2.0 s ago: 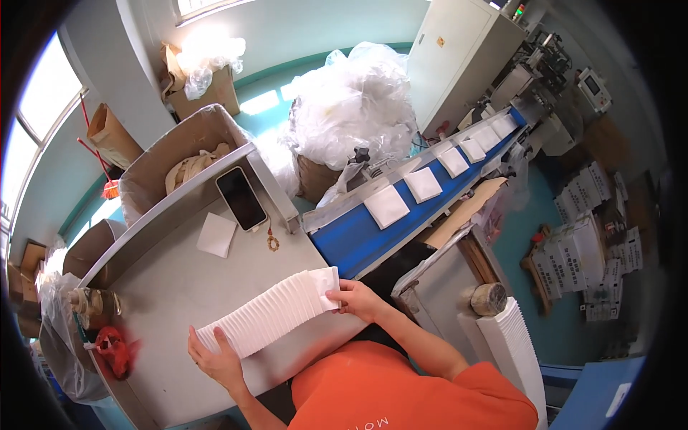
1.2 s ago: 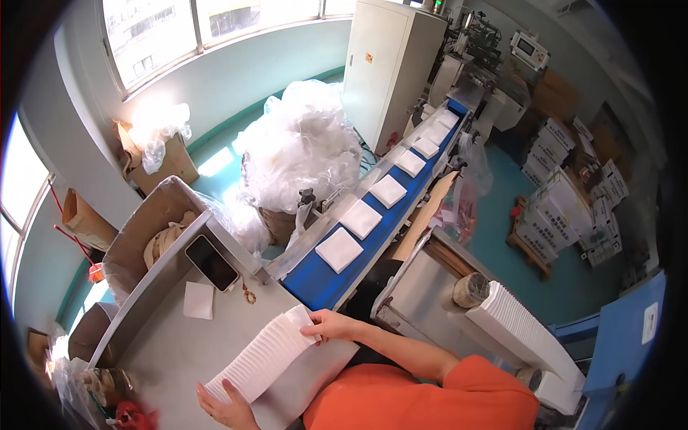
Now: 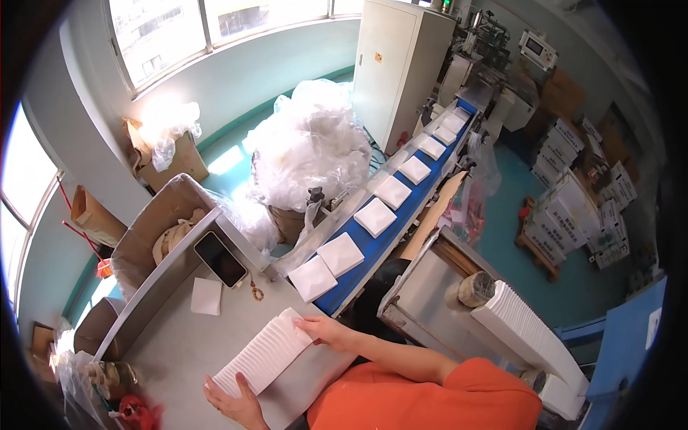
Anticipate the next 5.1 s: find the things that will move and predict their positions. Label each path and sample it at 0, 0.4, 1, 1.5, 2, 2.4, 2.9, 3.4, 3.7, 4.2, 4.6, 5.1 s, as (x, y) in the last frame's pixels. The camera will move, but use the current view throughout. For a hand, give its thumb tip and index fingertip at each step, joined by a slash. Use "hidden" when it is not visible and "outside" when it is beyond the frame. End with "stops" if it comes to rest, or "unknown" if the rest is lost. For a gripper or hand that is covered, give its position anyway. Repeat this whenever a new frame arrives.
row of folded white napkins: (263, 354) (263, 353) (268, 353) (270, 352) (267, 352) (268, 350) (267, 350) (268, 349) (268, 350) (267, 349) (270, 348) (275, 345)
right hand: (295, 320)/(292, 325) (321, 297)/(318, 301) (314, 324)/(315, 307) (303, 317)/(306, 315) (311, 320)/(310, 324) (303, 318)/(307, 321) (324, 297)/(320, 300) (308, 312)/(299, 317) (313, 319)/(308, 319) (304, 319)/(302, 322) (301, 322)/(304, 317) (312, 309)/(313, 309)

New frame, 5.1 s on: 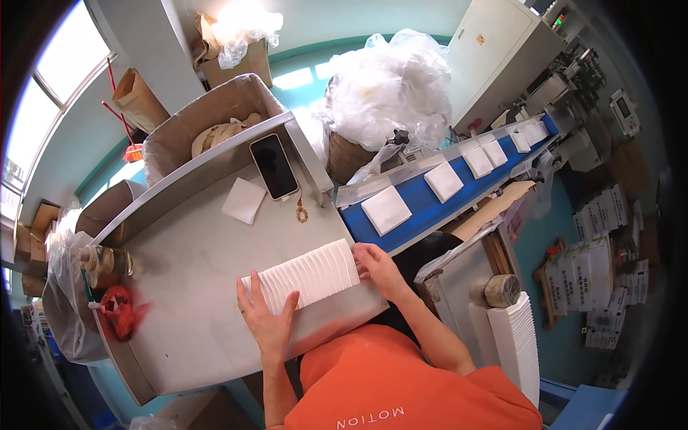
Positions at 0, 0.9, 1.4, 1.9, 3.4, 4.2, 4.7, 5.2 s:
row of folded white napkins: (301, 277) (295, 280) (296, 279) (298, 276) (304, 272) (311, 267) stops
left hand: (294, 295)/(250, 273) (292, 292)/(248, 273) (299, 291)/(258, 269) (309, 289)/(270, 264) (324, 286)/(282, 260) (329, 285)/(294, 257) stops
right hand: (353, 252)/(351, 252) (344, 273)/(339, 273) (340, 265)/(334, 264) (334, 262)/(329, 260) (338, 262)/(331, 263) (343, 257)/(342, 255) (345, 255)/(344, 254) (361, 247)/(357, 248)

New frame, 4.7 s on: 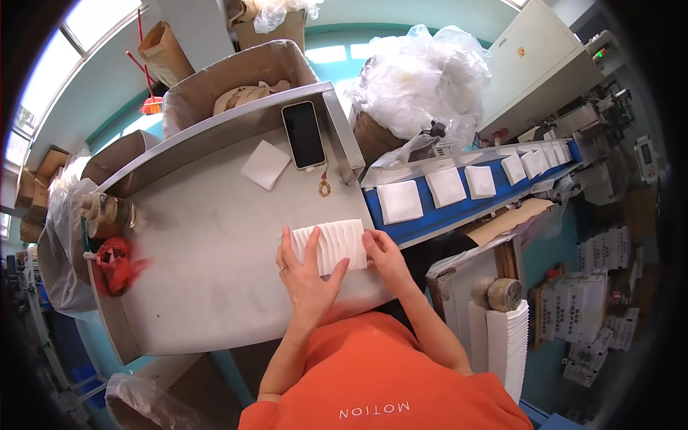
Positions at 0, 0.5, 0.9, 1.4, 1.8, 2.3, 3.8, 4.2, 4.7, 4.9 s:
row of folded white napkins: (328, 246) (327, 248) (320, 249) (324, 249) (332, 247) (297, 249) (326, 248) (329, 246) (337, 246) (326, 246)
left hand: (344, 263)/(316, 231) (340, 263)/(317, 232) (341, 263)/(314, 231) (345, 263)/(320, 230) (349, 264)/(329, 231) (315, 265)/(291, 232) (334, 262)/(294, 237) (342, 262)/(295, 231) (351, 262)/(314, 232) (345, 261)/(305, 231)
right hand: (364, 237)/(361, 237) (381, 232)/(375, 232) (367, 250)/(362, 248) (360, 254)/(352, 253) (351, 245)/(349, 244) (353, 244)/(347, 242) (362, 249)/(353, 247) (353, 245)/(347, 244) (356, 246)/(351, 246) (362, 251)/(355, 253)

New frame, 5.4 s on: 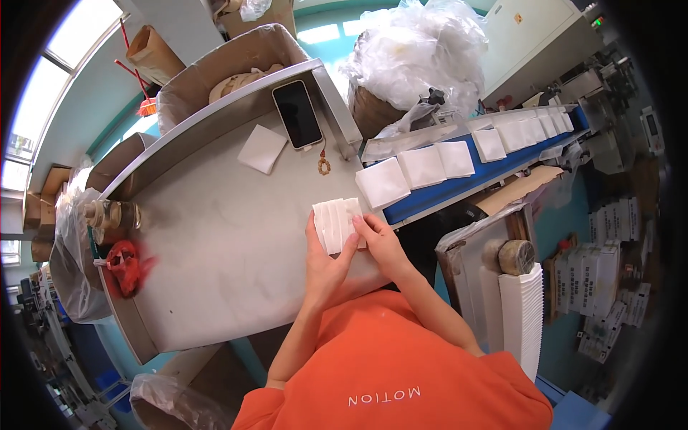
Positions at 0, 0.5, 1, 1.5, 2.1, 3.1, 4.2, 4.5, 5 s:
row of folded white napkins: (335, 224) (328, 227) (341, 226) (343, 225) (352, 223) hidden hidden hidden hidden
long row of folded white napkins: (522, 317) (522, 317) (522, 317) (522, 317) (522, 317) (522, 317) (516, 330) stops
left hand: (350, 236)/(318, 211) (337, 240)/(309, 216) (357, 237)/(331, 214) (358, 235)/(338, 213) (362, 237)/(344, 212) (415, 204)/(424, 179) (522, 226)/(509, 231) (516, 224)/(503, 225) (521, 232)/(506, 230)
right hand: (356, 220)/(350, 220) (397, 203)/(385, 205) (375, 224)/(370, 222) (370, 223)/(362, 227) (363, 218)/(357, 221) (435, 297)/(427, 293) (519, 394)/(519, 394) stops

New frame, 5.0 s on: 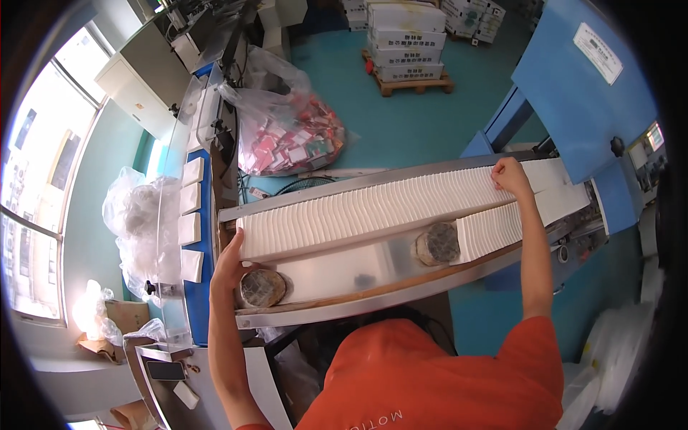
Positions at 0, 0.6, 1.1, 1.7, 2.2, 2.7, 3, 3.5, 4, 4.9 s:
long row of folded white napkins: (371, 209) (339, 217) (311, 216) (250, 409) (263, 427) stops
left hand: (239, 229)/(251, 231) (248, 234)/(234, 226) (224, 255)/(209, 239) outside outside outside outside outside stops
right hand: (495, 174)/(496, 175) (438, 188)/(446, 181) (412, 195)/(411, 178) (232, 380)/(222, 338) (223, 358)/(229, 354) (224, 365)/(234, 364) (223, 358)/(229, 354) (222, 363)/(228, 359) (225, 360)/(232, 358) (229, 352)/(229, 345)

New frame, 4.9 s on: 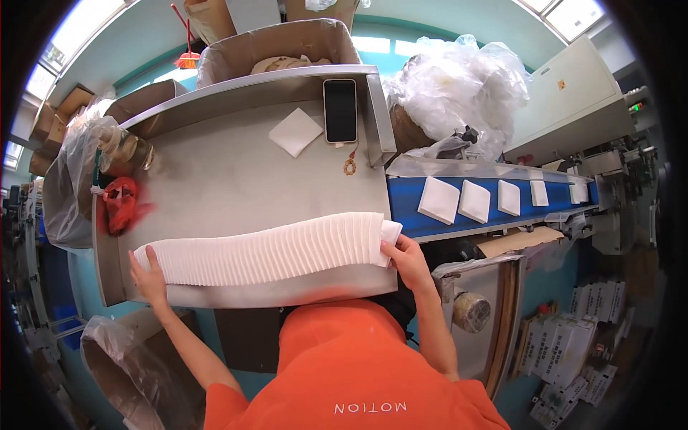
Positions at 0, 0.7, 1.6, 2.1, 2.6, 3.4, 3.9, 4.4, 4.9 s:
long row of folded white napkins: (263, 256) (267, 254) (275, 251) (274, 248) stops
left hand: (148, 249)/(128, 251) (151, 247)/(132, 249) (158, 243)/(138, 243) (159, 242)/(138, 243) stops
right hand: (386, 236)/(385, 225) (395, 223)/(392, 214) (410, 228)/(408, 223) (398, 233)/(389, 228) (392, 234)/(379, 238) (389, 240)/(383, 235) (382, 236)/(377, 227) (402, 222)/(394, 222) (380, 216)/(382, 215)

